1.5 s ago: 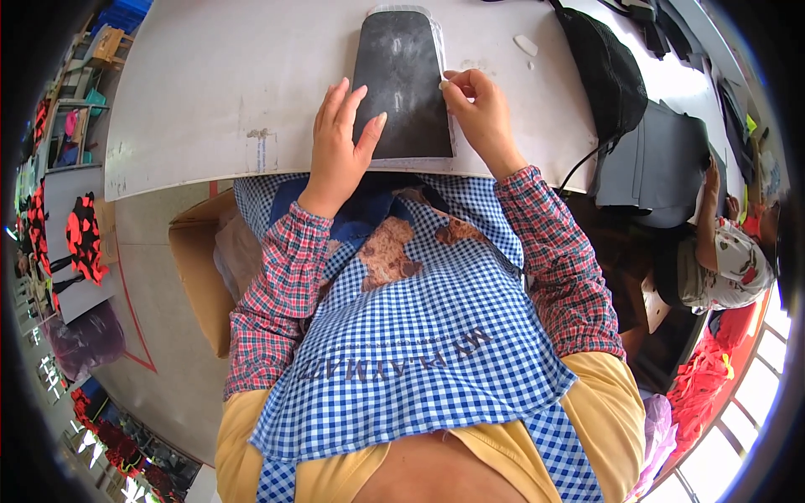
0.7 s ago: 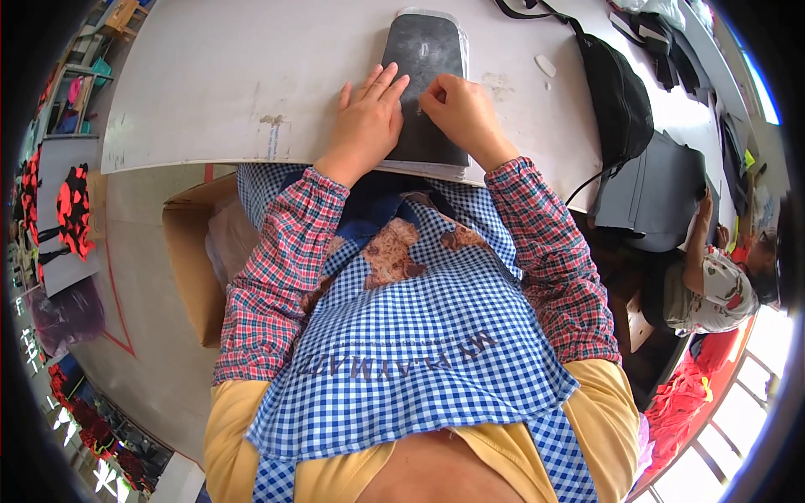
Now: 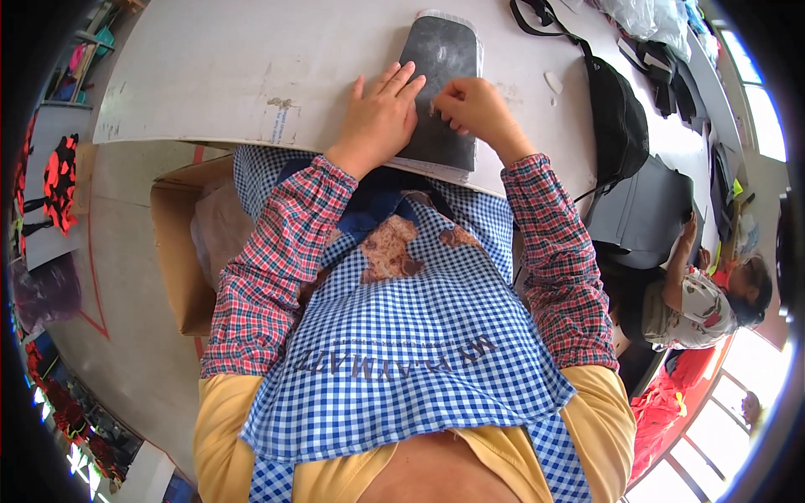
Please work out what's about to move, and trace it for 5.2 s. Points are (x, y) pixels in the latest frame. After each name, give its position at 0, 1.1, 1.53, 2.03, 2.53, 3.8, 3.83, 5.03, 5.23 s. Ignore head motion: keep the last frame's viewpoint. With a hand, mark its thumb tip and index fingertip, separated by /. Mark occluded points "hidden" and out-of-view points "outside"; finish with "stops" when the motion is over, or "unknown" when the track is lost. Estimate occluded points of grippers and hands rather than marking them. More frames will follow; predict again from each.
dark gray slotted template: (440, 86) (440, 86) (440, 86) (438, 81) (520, 95) (480, 112) stops
light gray patterned fabric piece: hidden hidden hidden hidden (434, 91) (428, 88) (425, 86) (224, 227) (237, 237)
small piece of tailor's chalk: (431, 108) (439, 53) (473, 76) (455, 83) hidden hidden hidden hidden hidden
left hand: (411, 105)/(419, 80) (412, 106)/(420, 80) (411, 105)/(421, 79) (407, 104)/(419, 78) (419, 129)/(418, 109) (440, 151)/(440, 131) (438, 148)/(439, 131) (213, 249)/(208, 248) (245, 251)/(242, 250)
right hand: (438, 101)/(444, 105) (442, 48)/(453, 52) (475, 75)/(479, 78) (461, 85)/(464, 90) (543, 103)/(533, 104) (502, 120)/(487, 118) (502, 121)/(487, 118) (511, 127)/(500, 129) (513, 126)/(502, 129)

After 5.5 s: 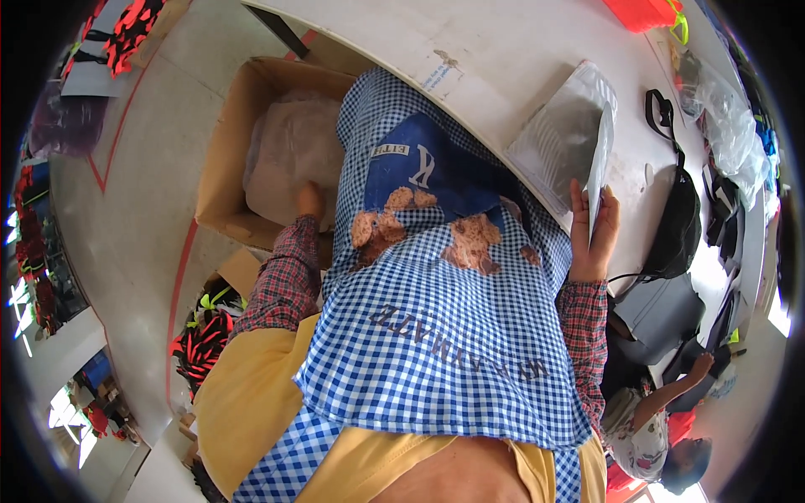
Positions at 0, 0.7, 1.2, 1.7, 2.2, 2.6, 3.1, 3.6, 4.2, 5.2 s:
dark gray slotted template: (599, 167) (578, 157) (585, 160) (591, 162) (585, 130) (617, 172) (613, 186) (587, 138) (572, 132) (577, 133)
small piece of tailor's chalk: hidden hidden hidden hidden (599, 141) (634, 187) (628, 203) (605, 152) (594, 155) (598, 159)
left hand: (321, 188)/(317, 184) (203, 464)/(319, 430) outside (548, 107)/(539, 136) (539, 146)/(539, 107) (544, 152)/(557, 110) (534, 156)/(553, 121) (554, 127)/(545, 119) (531, 128)/(524, 113) (549, 119)/(557, 96)
right hand: (607, 199)/(597, 190) (593, 189)/(583, 183) (591, 184)/(584, 183) (607, 189)/(599, 184) (603, 144)/(600, 149) (636, 187)/(631, 192) (630, 205)/(625, 207) (607, 156)/(601, 158) (593, 159)/(590, 160) (598, 163)/(595, 165)

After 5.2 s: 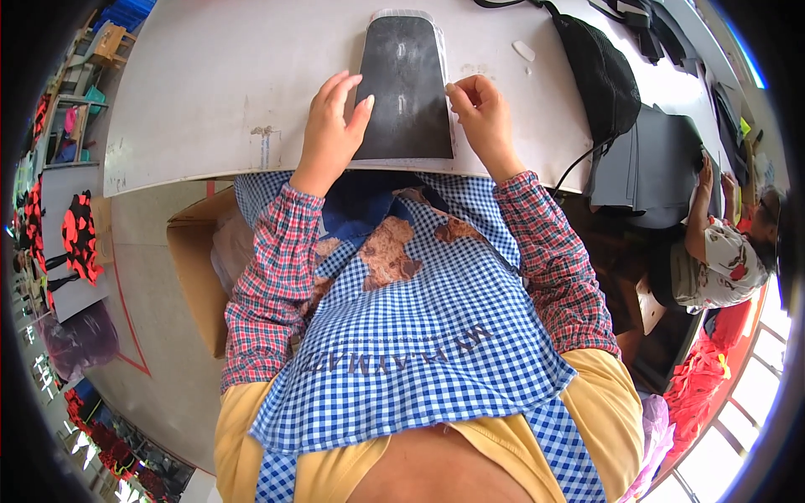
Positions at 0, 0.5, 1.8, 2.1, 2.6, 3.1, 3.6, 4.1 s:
dark gray slotted template: (402, 87) (407, 87) (407, 87) (407, 87) (407, 87) (407, 87) (403, 80) (469, 67)
small piece of tailor's chalk: (448, 86) (427, 94) (420, 69) (410, 51) (407, 48) (434, 57) (428, 59) (494, 61)
left hand: (368, 101)/(358, 77) (385, 108)/(385, 78) unknown
right hand: (449, 90)/(453, 93) (429, 95)/(432, 102) (415, 66)/(421, 72) (410, 43)/(418, 49) (406, 44)/(417, 45) (436, 55)/(446, 55) (431, 59)/(438, 59) (494, 62)/(490, 67)

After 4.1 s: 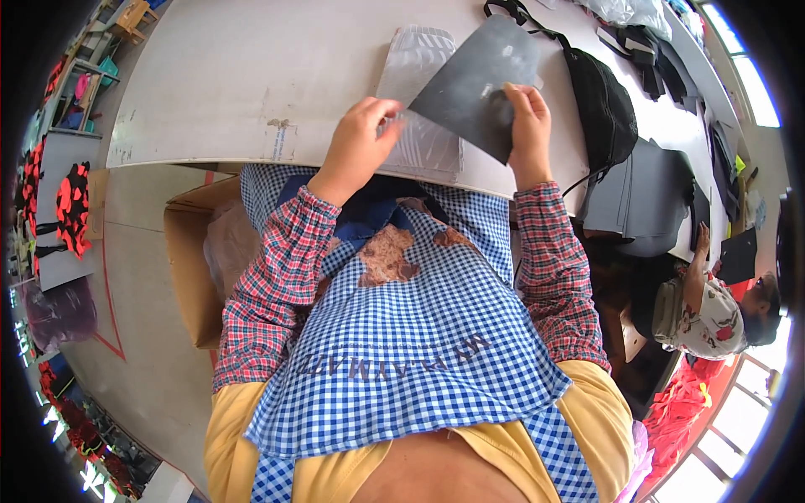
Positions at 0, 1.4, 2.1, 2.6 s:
dark gray slotted template: (483, 88) (456, 126) (463, 117) (475, 110)
left hand: (399, 119)/(393, 101) (405, 124)/(401, 121) (407, 125)/(405, 120) (445, 154)/(444, 148)
right hand: (507, 86)/(502, 90) (473, 131)/(449, 126) (489, 120)/(467, 116) (502, 129)/(484, 123)

